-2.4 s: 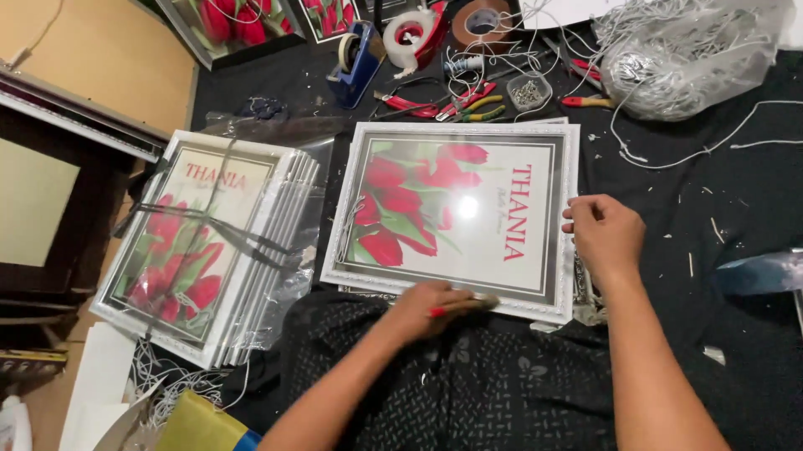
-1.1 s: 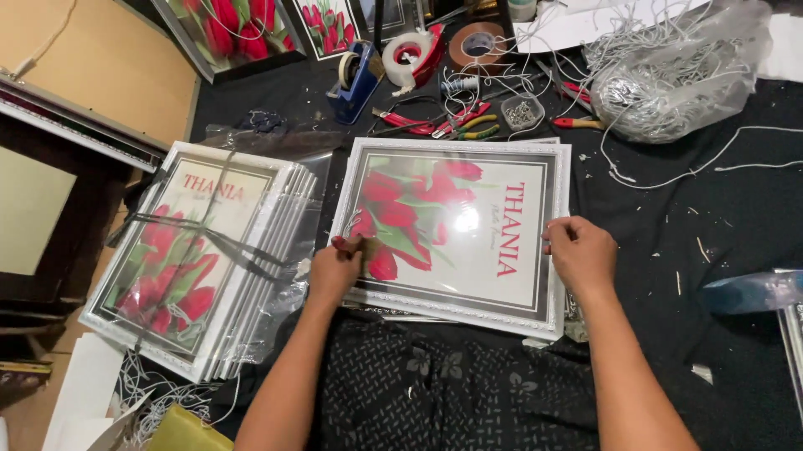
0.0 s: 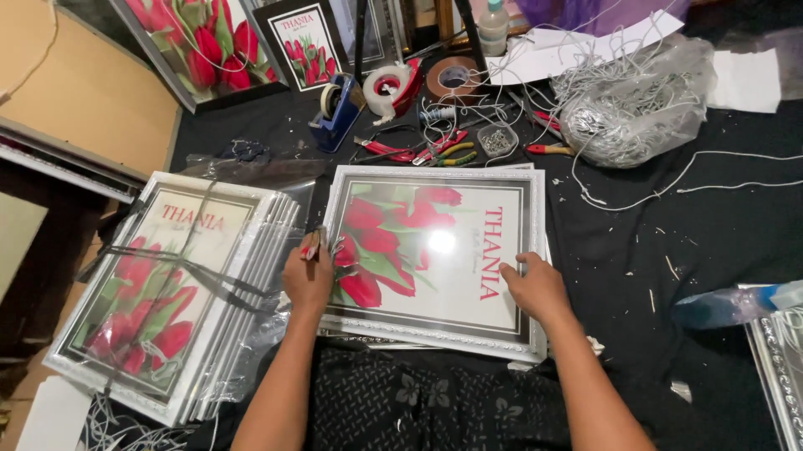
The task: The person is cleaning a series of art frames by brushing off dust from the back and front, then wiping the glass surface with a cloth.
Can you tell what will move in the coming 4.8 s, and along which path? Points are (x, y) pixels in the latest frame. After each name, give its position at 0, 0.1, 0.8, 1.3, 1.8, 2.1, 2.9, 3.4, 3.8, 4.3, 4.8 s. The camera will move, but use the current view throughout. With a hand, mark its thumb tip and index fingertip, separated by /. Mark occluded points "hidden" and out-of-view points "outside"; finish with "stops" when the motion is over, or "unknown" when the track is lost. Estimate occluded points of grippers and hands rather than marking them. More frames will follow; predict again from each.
white picture frame with tulip print: (433, 254) (431, 256) (441, 255) (440, 250) (435, 253) (438, 249) (448, 247) (440, 248) stops
wide paintbrush with red-tipped handle: (312, 246) (353, 243) (352, 245) (472, 231) (380, 213) (400, 198) (375, 194) (500, 183) (348, 184) (530, 158) (392, 165)
left hand: (322, 248)/(317, 246) (371, 228)/(369, 251) (372, 247)/(354, 260) (498, 231)/(484, 228) (390, 219)/(379, 214) (419, 198)/(410, 197) (378, 196)/(370, 188) (510, 188)/(498, 196) (352, 188)/(341, 199) (542, 165)/(537, 152) (399, 170)/(388, 175)
right hand: (504, 265)/(521, 259) (507, 264)/(522, 256) (528, 276)/(524, 259) (508, 300)/(518, 265) (501, 301)/(512, 267) (505, 302)/(513, 266) (502, 295)/(514, 265) (505, 290)/(512, 262) (501, 293)/(510, 262) (504, 284)/(509, 262) (500, 285)/(509, 263)

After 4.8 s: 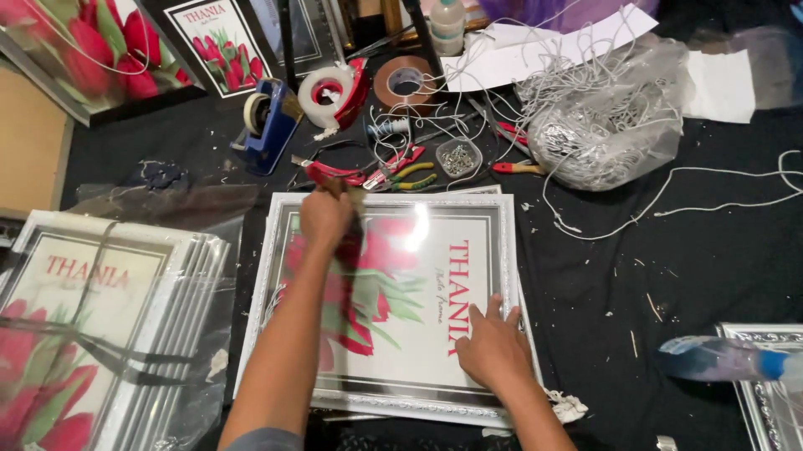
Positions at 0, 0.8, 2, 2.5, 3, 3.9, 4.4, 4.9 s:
wide paintbrush with red-tipped handle: (334, 188) (217, 231) (232, 185) (466, 439) (259, 411) (506, 313) (515, 182) (443, 345)
left hand: (342, 195)/(331, 200) (239, 240)/(234, 221) (247, 182)/(232, 167) (485, 448)/(479, 413) (266, 431)/(257, 408) (515, 331)/(497, 325) (520, 189)/(525, 165) (480, 350)/(463, 326)
right hand: (465, 340)/(474, 307) (463, 336)/(471, 310) (466, 328)/(470, 316) (469, 338)/(477, 310) (476, 352)/(482, 323) (639, 300)/(625, 279) (634, 277)/(620, 263) (450, 391)/(451, 317)

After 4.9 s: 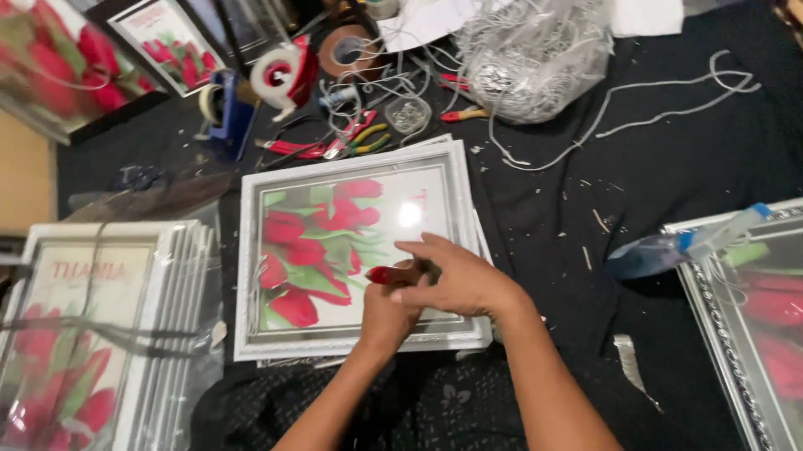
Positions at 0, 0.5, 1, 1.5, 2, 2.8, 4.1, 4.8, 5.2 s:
white picture frame with tulip print: (358, 248) (346, 258) (355, 248) (355, 248) (355, 248) (342, 250) (331, 254) (333, 260) (344, 262)
wide paintbrush with red-tipped handle: (401, 276) (461, 274) (409, 311) (263, 289) (360, 278) (394, 216) (261, 176) (392, 188) (542, 254)
left hand: (433, 273)/(419, 257) (441, 390)/(425, 324) (182, 281)/(194, 283) (137, 289)/(163, 287) (120, 301)/(171, 284) (292, 297)/(248, 265) (279, 287)/(241, 260) (285, 286)/(245, 263) (322, 299)/(294, 269)
right hand: (393, 299)/(398, 245) (448, 270)/(440, 273) (387, 323)/(395, 309) (235, 299)/(240, 283) (328, 288)/(335, 277) (365, 217)/(378, 208) (235, 171)/(244, 168) (350, 184)/(364, 194) (510, 265)/(522, 244)

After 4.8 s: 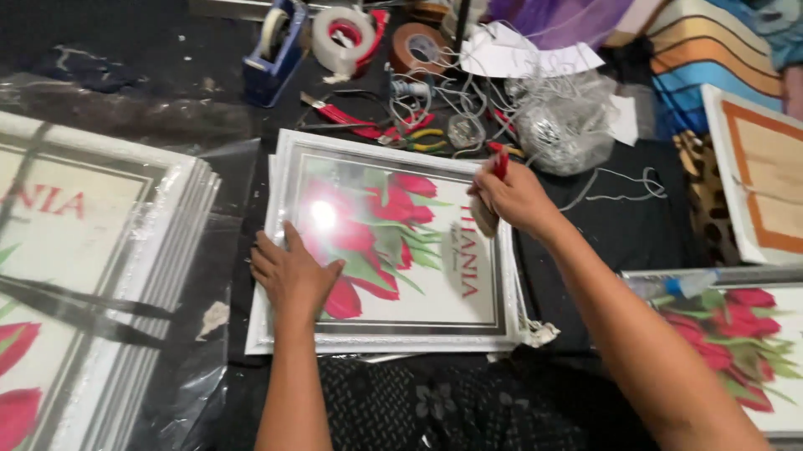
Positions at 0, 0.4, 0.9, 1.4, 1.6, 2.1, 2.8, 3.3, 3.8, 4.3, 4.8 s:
wide paintbrush with red-tipped handle: (491, 190) (548, 273) stops
small crumpled white cloth: (540, 333) (540, 333) (550, 336) (545, 345) (558, 346) (525, 347) (510, 353) (498, 361) (516, 351) (538, 331) (516, 210)
left hand: (341, 264)/(284, 227) (369, 285)/(335, 246) (525, 342)/(536, 332) (521, 334)/(518, 322) (524, 344)/(535, 330) (506, 341)/(497, 329) (499, 364)/(492, 348) (488, 344)/(486, 338) (503, 349)/(517, 337) (522, 329)/(522, 326) (505, 209)/(502, 207)
right hand: (473, 177)/(474, 189) (541, 279)/(547, 264) (574, 254)/(573, 240) (617, 238)/(605, 231) (624, 234)/(607, 226) (552, 310)/(544, 313) (523, 324)/(524, 325) (503, 354)/(501, 357) (521, 296)/(507, 256) (556, 245)/(553, 227) (605, 233)/(599, 222)

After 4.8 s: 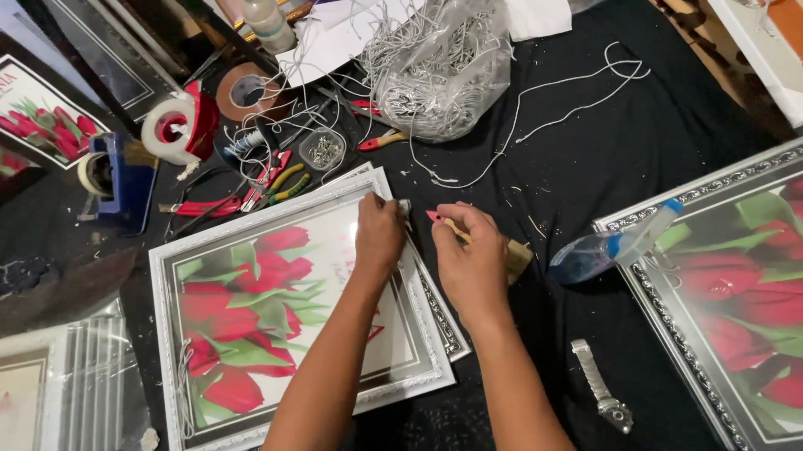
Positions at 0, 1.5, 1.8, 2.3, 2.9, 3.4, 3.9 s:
small crumpled white cloth: (401, 209) (384, 256) (355, 183) (389, 357) (329, 204) (357, 304) hidden
left hand: (397, 210)/(394, 210) (389, 270)/(387, 255) (363, 192)/(358, 185) (390, 377)/(387, 360) (335, 224)/(336, 206) (364, 331)/(368, 310) (356, 365)/(360, 363)
right hand: (442, 226)/(441, 209) (436, 231)/(425, 219) (430, 214)/(423, 205) (411, 247)/(403, 238) (392, 269)/(393, 252) (372, 283)/(380, 263) (338, 328)/(347, 318)

